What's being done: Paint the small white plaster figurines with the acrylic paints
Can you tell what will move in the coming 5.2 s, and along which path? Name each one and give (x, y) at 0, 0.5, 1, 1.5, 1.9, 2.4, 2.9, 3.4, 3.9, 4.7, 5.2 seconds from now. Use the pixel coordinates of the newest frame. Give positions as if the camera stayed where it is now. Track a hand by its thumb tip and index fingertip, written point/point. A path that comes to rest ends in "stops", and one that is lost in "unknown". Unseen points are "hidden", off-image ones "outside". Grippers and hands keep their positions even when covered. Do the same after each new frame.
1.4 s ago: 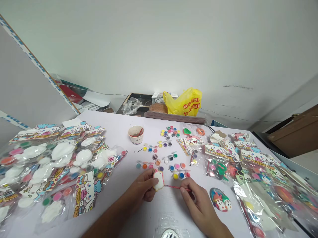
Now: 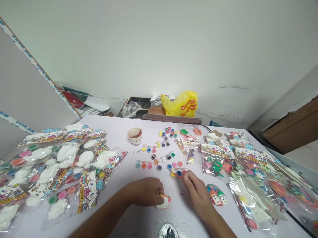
white plaster figurine with painted edge: (163, 202) (169, 231) (166, 222) stops
red paintbrush: (177, 175) (177, 176) (175, 176) (152, 169) (152, 172) stops
paint pot strip (blue, pink, orange): (174, 165) (174, 165) (174, 165) (174, 165) (174, 165) (174, 165) (174, 165) (174, 165) (174, 162) (176, 181) (170, 183)
left hand: (163, 203)/(160, 203) (167, 233)/(166, 233) (154, 214)/(158, 210) (149, 207)/(151, 209) (148, 209)/(150, 211) (148, 210)/(150, 211) (147, 209)/(150, 209) stops
right hand: (185, 176)/(187, 187) (184, 176)/(186, 187) (182, 175)/(182, 186) (159, 173)/(161, 180) (156, 175)/(160, 184) (168, 172)/(169, 177) (189, 160)/(185, 160) (181, 164)/(177, 162) (185, 161)/(183, 161) (183, 182)/(177, 180) (177, 184)/(170, 180)

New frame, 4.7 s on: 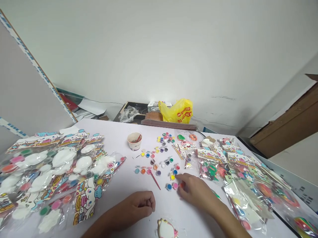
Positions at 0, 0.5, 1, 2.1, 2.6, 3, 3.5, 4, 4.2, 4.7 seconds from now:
red paintbrush: (155, 180) (155, 180) (155, 180) (155, 180) (155, 180) (153, 177) (149, 174) stops
paint pot strip (blue, pink, orange): (175, 186) (170, 188) (167, 182) (163, 188) (163, 187) (164, 187) (166, 187) (169, 187) (171, 189) (176, 185)
left hand: (150, 214)/(151, 214) (150, 214)/(151, 213) (149, 213)/(151, 214) (151, 212)/(152, 214) (151, 215)/(152, 217) (151, 215)/(152, 217) (152, 215)/(151, 218) (152, 214)/(153, 214) (157, 206)/(161, 201) (172, 186)/(171, 182)
right hand: (182, 187)/(177, 185) (177, 188)/(170, 185) (173, 184)/(171, 182) (166, 180)/(165, 182) (163, 180)/(162, 183) (163, 185)/(162, 188) (156, 184)/(156, 187) (179, 191)/(170, 183) (179, 189)/(173, 190) (180, 188)/(177, 185)

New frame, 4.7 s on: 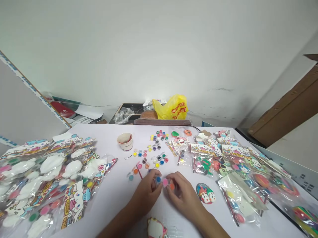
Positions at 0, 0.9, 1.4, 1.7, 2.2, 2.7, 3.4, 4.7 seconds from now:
paint pot strip (blue, pink, orange): (165, 182) (166, 177) (165, 175) (170, 178) (171, 177) (171, 177) (168, 174) (167, 173)
right hand: (169, 185)/(166, 182) (166, 171)/(170, 178) (164, 179)/(167, 176) (164, 182)/(167, 180) (163, 181)/(169, 183) (164, 180)/(170, 182) (164, 177)/(164, 178) (161, 173)/(158, 182)

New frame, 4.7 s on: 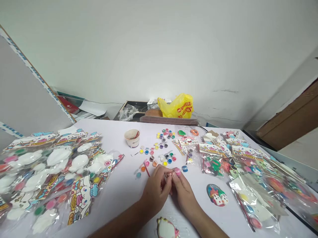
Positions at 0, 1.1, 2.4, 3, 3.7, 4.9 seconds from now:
paint pot strip (blue, pink, orange): (177, 171) (180, 175) (180, 177) (177, 175) (171, 177) (171, 179)
left hand: (170, 176)/(174, 176) (170, 177)/(178, 176) (172, 179)/(178, 175) (169, 178)/(172, 176) (169, 181)/(171, 178) (168, 184)/(172, 183)
right hand: (172, 171)/(169, 181) (174, 174)/(168, 186) (175, 176)/(164, 178) (174, 177)/(169, 184) (173, 176)/(172, 183) (169, 183)/(170, 183)

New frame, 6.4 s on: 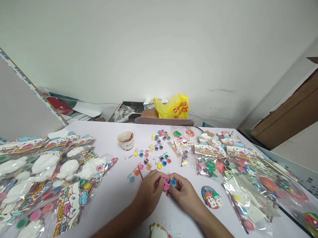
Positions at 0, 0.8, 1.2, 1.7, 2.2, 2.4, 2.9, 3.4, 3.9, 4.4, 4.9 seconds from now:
left hand: (163, 178)/(168, 185) (161, 176)/(165, 182) (160, 176)/(165, 181) (161, 177)/(164, 182) (160, 175)/(163, 181) (161, 175)/(163, 182) (160, 174)/(162, 181) (159, 173)/(162, 182) stops
right hand: (164, 186)/(166, 187) (166, 186)/(167, 181) (166, 186)/(168, 182) (164, 191)/(165, 189) (164, 189)/(166, 186) (165, 187)/(165, 182) (165, 186)/(163, 183) (164, 185)/(162, 183) stops

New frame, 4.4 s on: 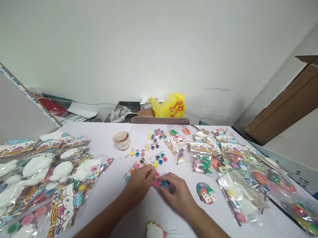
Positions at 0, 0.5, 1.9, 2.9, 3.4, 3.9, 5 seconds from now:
right hand: (159, 186)/(156, 182) (158, 185)/(155, 182) (158, 188)/(153, 182) (158, 188)/(154, 184) (157, 189)/(152, 184) (157, 190)/(152, 186) (156, 191)/(156, 189)

